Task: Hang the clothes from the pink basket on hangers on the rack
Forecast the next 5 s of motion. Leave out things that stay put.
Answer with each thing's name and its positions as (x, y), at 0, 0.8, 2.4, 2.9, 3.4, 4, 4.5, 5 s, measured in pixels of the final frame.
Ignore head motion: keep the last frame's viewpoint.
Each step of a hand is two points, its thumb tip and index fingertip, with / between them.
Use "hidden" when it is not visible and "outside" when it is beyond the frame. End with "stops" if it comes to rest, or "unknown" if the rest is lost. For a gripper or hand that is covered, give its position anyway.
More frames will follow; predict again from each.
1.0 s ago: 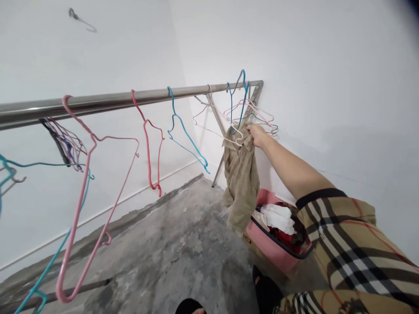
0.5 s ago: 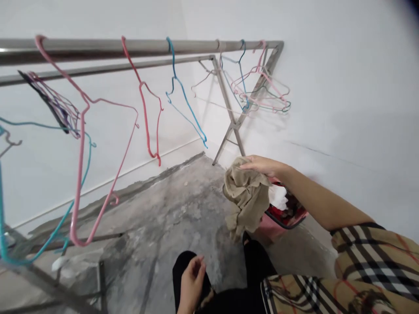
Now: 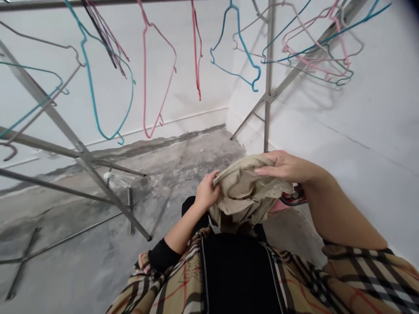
khaki shirt: (245, 192) (206, 204) (94, 278) (127, 246) (150, 232) (168, 217) (173, 209) (193, 201)
turquoise hanger: (33, 94) (33, 94) outside (211, 27) (216, 25) (192, 20) (221, 139) (236, 202)
turquoise hanger: (108, 87) (108, 87) (118, 82) (235, 57) (251, 59) stops
pink hanger: (159, 74) (159, 74) (106, 42) (235, 50) (260, 56) stops
red hanger: (198, 52) (198, 52) (198, 52) (246, 36) (264, 38) stops
blue hanger: (234, 52) (234, 52) (234, 52) (245, 47) (254, 47) (264, 48) stops
left hand: (218, 185)/(218, 171) (149, 188)/(148, 190) (45, 280)/(68, 267) (92, 242)/(102, 234) (128, 218)/(127, 220) (151, 192)/(145, 192) (161, 180)/(159, 179) (193, 167)/(192, 168)
right hand: (255, 172)/(240, 170) (237, 182)/(221, 183) (70, 71)/(64, 60) (218, 43)/(220, 35) (231, 41)/(228, 33) (230, 52)/(223, 46) unknown

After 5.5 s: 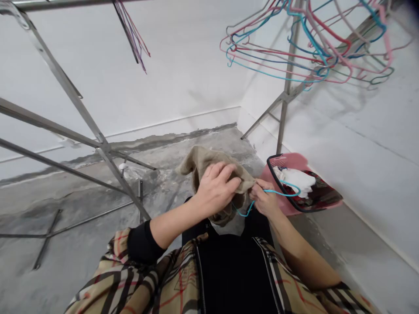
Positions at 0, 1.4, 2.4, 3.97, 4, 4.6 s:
khaki shirt: (219, 179) (207, 189) (210, 191) (230, 186) (228, 186) (218, 184)
turquoise hanger: (262, 194) (215, 155) (206, 161) (232, 150) (229, 150) (191, 146)
left hand: (235, 185)/(238, 182) (192, 158)/(190, 144) (182, 164)/(181, 157) (168, 149)/(166, 142) (172, 150)/(169, 142) (204, 140)/(203, 140)
right hand: (251, 183)/(250, 193) (257, 179)/(256, 177) (268, 174)/(263, 167) (271, 164)/(276, 176) (271, 164)/(276, 176) (254, 181)/(245, 170)

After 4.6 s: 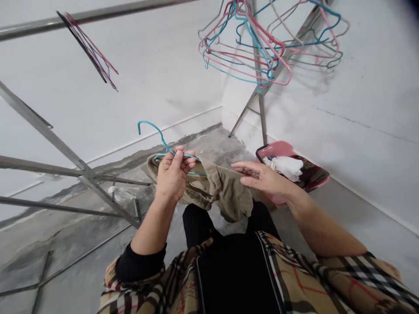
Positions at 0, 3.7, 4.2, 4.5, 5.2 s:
khaki shirt: (209, 188) (88, 178) stops
white top with blue trim: (287, 167) (302, 126) (297, 175) (279, 177) (246, 216)
left hand: (183, 149)/(183, 149) (236, 178)/(235, 172) (239, 189)/(234, 179) (212, 177)/(210, 176) (206, 195)/(198, 193)
right hand: (239, 179)/(230, 169) (334, 95)/(321, 89) outside/(408, 118) unknown

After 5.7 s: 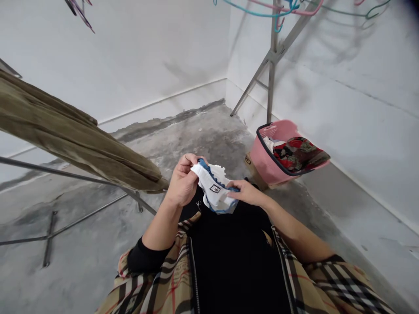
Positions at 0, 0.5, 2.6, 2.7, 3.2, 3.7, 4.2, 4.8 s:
white top with blue trim: (215, 188) (247, 172) (192, 196) (192, 195) (191, 191) (185, 171) (191, 168) (210, 168)
white hanger: hidden hidden hidden hidden (220, 3) (246, 153) (248, 153) (234, 150)
left hand: (204, 165)/(196, 165) (203, 169)/(207, 165) (188, 171)/(191, 175) (187, 171)/(190, 175) (179, 157)/(184, 157) (170, 132)/(175, 138) (179, 127)/(183, 128) (200, 134)/(202, 124)
right hand: (229, 182)/(227, 178) (284, 149)/(284, 143) outside outside (263, 42)/(254, 59) (312, 180)/(300, 176) (311, 184)/(301, 180) (279, 181)/(270, 178)

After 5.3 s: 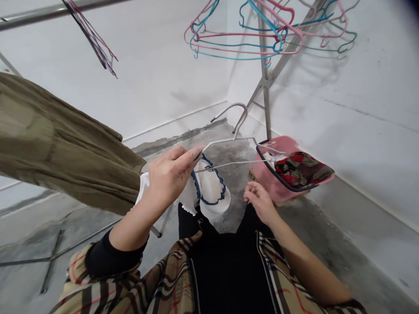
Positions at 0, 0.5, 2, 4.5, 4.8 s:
white top with blue trim: (208, 190) (222, 191) (234, 188) (42, 134) (42, 134)
white hanger: (232, 151) (222, 158) (217, 150) hidden hidden
left hand: (198, 158)/(202, 149) (186, 167)/(190, 157) (176, 181)/(178, 174) (196, 181)/(197, 177) (213, 190)/(216, 185)
right hand: (245, 189)/(248, 182) (244, 184)/(242, 181) (292, 170)/(284, 168) (279, 168)/(278, 167) (279, 170)/(282, 170)

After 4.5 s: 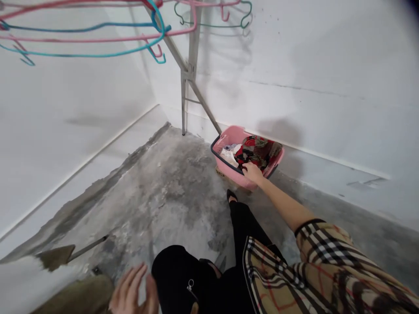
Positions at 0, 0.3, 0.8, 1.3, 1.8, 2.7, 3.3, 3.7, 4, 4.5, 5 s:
red and black patterned garment: (257, 153) (256, 151) (252, 151) (262, 138) (237, 283) outside hidden hidden hidden outside hidden
left hand: (149, 278)/(147, 272) (185, 252)/(185, 243) (188, 252)/(186, 244) (219, 230)/(196, 203) (136, 290)/(146, 255) unknown
right hand: (243, 170)/(241, 167) (242, 166)/(245, 164) (253, 135)/(252, 134) (376, 19)/(271, 41) unknown

